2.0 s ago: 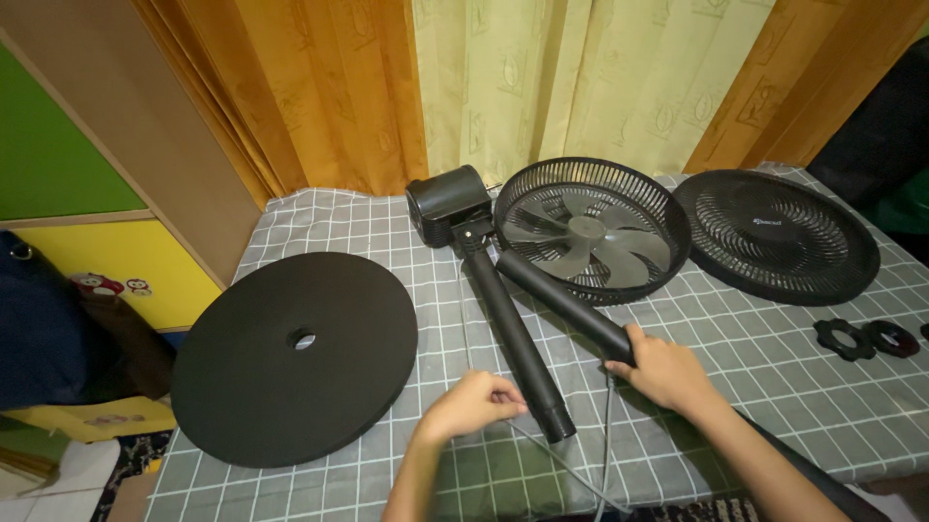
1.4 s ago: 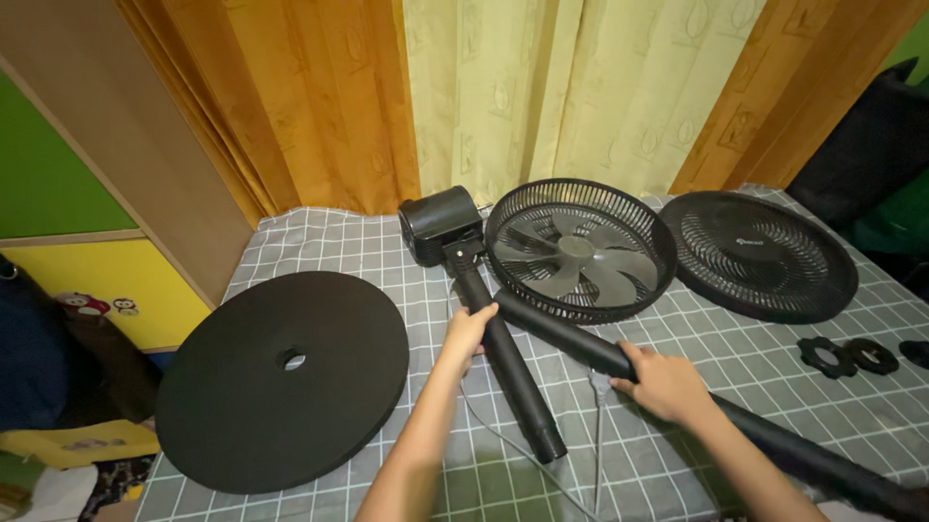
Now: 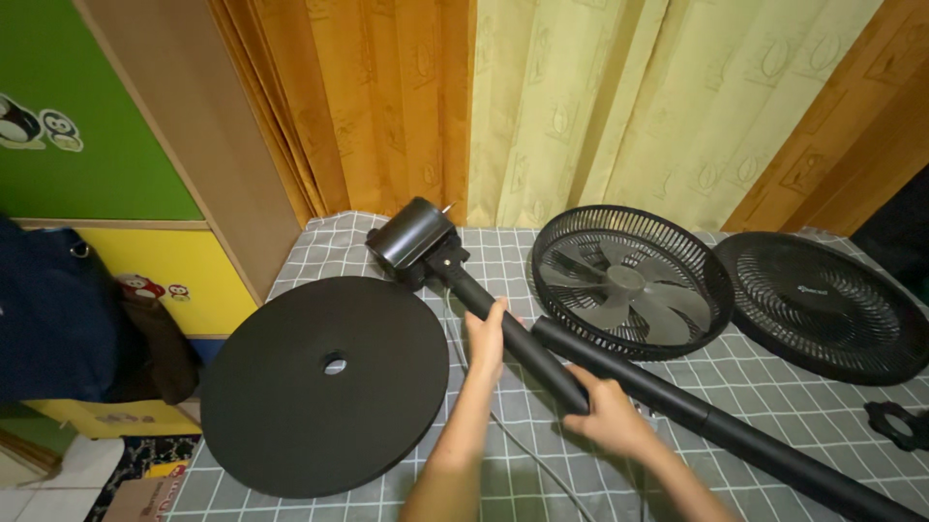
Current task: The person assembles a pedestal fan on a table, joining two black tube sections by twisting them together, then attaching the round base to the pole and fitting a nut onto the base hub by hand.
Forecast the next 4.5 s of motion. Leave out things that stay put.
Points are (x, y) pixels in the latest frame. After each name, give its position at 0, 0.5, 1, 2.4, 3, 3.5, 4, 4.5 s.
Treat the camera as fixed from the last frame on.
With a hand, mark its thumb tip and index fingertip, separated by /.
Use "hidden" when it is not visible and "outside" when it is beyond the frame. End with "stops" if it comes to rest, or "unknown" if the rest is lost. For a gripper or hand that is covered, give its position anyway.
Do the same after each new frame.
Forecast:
long black pole tube: (718, 426) (718, 426) (736, 442) (832, 496) (817, 512) (811, 516) (812, 517) outside
left hand: (503, 298)/(495, 301) (495, 308)/(490, 311) (517, 331)/(532, 339) (532, 320)/(534, 320) (549, 334)/(531, 320) (553, 339)/(543, 329) (611, 382)/(612, 381) (618, 391)/(610, 381)
right hand: (567, 422)/(565, 370) (554, 411)/(556, 367) (598, 366)/(602, 356) (725, 455)/(724, 421) (723, 469)/(720, 436) (737, 499)/(703, 455) (729, 498)/(682, 443) (712, 491)/(692, 434)

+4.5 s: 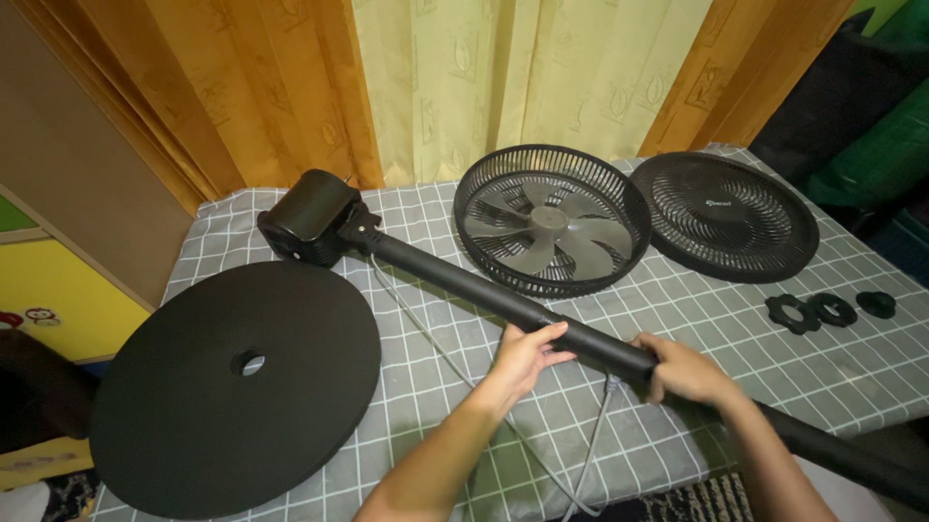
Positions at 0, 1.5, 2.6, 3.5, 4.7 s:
left hand: (561, 326)/(552, 318) (552, 325)/(550, 319) (529, 306)/(551, 315) (533, 309)/(547, 313) (535, 312)/(547, 314)
right hand: (651, 398)/(630, 351) (684, 402)/(693, 359) (676, 404)/(696, 367) (681, 401)/(698, 372) (677, 410)/(683, 358)

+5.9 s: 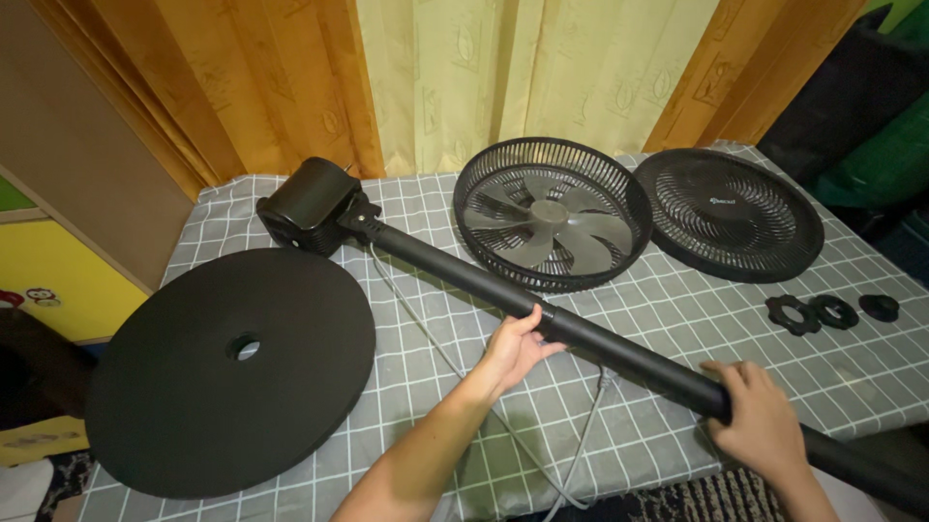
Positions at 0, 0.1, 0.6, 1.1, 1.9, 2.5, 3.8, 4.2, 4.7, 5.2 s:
long black pole tube: (732, 407) (731, 407) (730, 406) (732, 407) (732, 411) (733, 405) (730, 390) (727, 388) stops
left hand: (536, 306)/(545, 308) (536, 305)/(546, 307) (536, 305)/(546, 306) (537, 307)/(546, 307) (538, 307)/(548, 308) (544, 303)/(557, 304) (536, 287)/(539, 285) (532, 285)/(545, 286) (529, 288)/(538, 288) (527, 286)/(533, 286)
right hand: (717, 423)/(710, 371) (708, 419)/(715, 376) (696, 414)/(712, 370) (699, 412)/(708, 367) (697, 404)/(705, 375) (686, 409)/(662, 368) (623, 367)/(629, 332) (625, 367)/(623, 360) (606, 352)/(616, 324) (600, 362)/(599, 337)

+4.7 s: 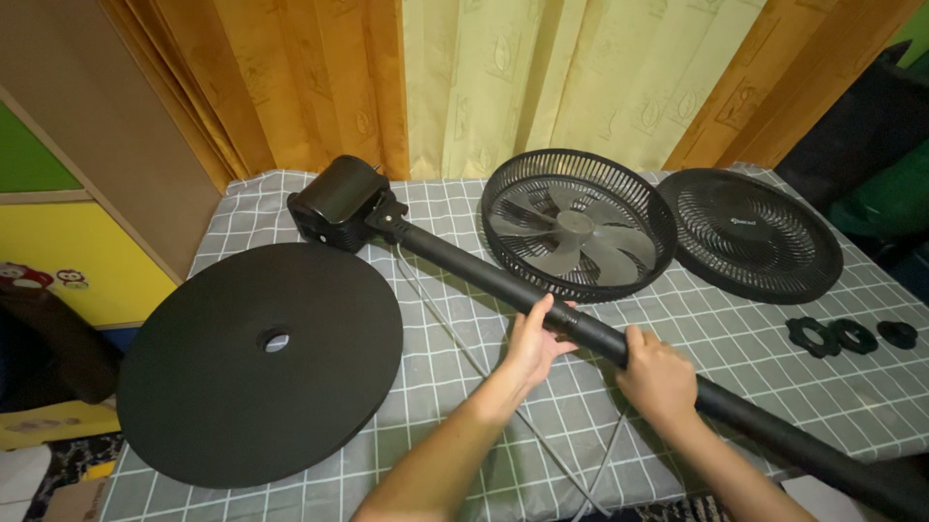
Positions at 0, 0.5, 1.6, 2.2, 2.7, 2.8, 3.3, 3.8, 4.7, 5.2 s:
long black pole tube: (736, 413) (735, 412) (729, 414) (728, 409) (725, 418) (725, 418) (724, 426) stops
right hand: (619, 366)/(630, 339) (612, 376)/(611, 350) (627, 373)/(630, 345) (621, 381)/(615, 355) (630, 391)/(617, 373) (633, 390)/(616, 374) (626, 382)/(627, 356) (618, 398)/(611, 363) (619, 393)/(614, 370) (620, 390)/(614, 367)

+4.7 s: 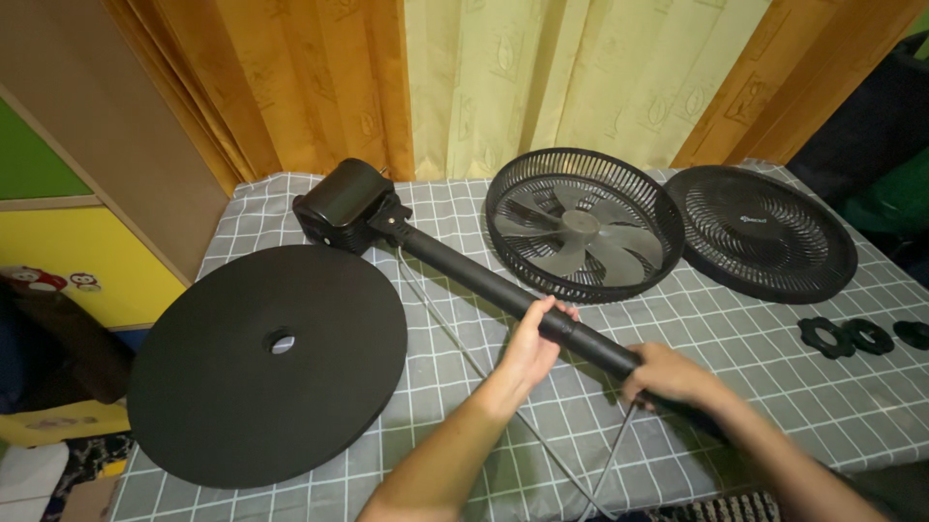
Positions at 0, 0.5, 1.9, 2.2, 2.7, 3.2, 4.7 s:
right hand: (627, 394)/(621, 371) (628, 391)/(621, 367) (640, 395)/(637, 371) (630, 382)/(635, 356) (632, 397)/(619, 382) (620, 374)/(621, 351) (611, 389)/(605, 366)

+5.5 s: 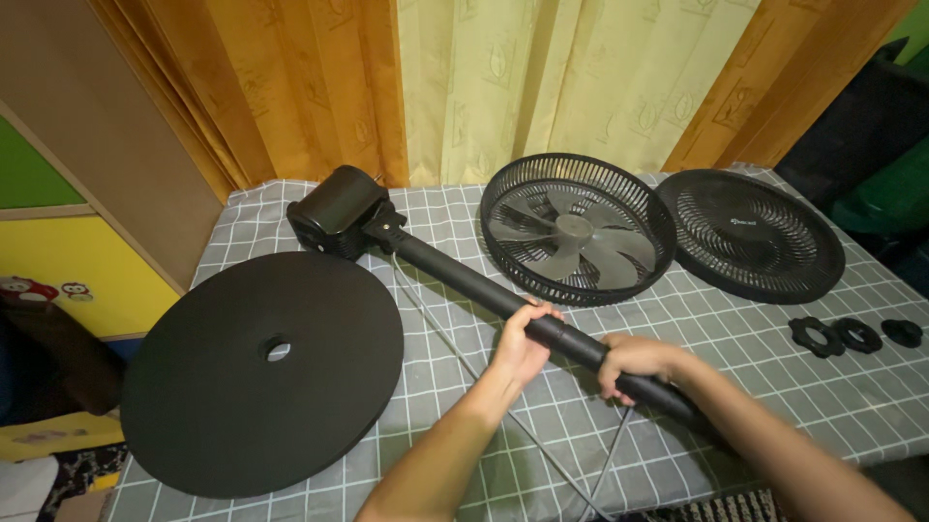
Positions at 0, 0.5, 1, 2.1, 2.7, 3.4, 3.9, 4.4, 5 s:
right hand: (607, 390)/(589, 370) (603, 380)/(599, 354) (601, 382)/(600, 357) (601, 389)/(586, 372) (603, 382)/(597, 354) (601, 374)/(604, 348) (600, 383)/(589, 358) (592, 383)/(587, 362) (603, 367)/(597, 343)

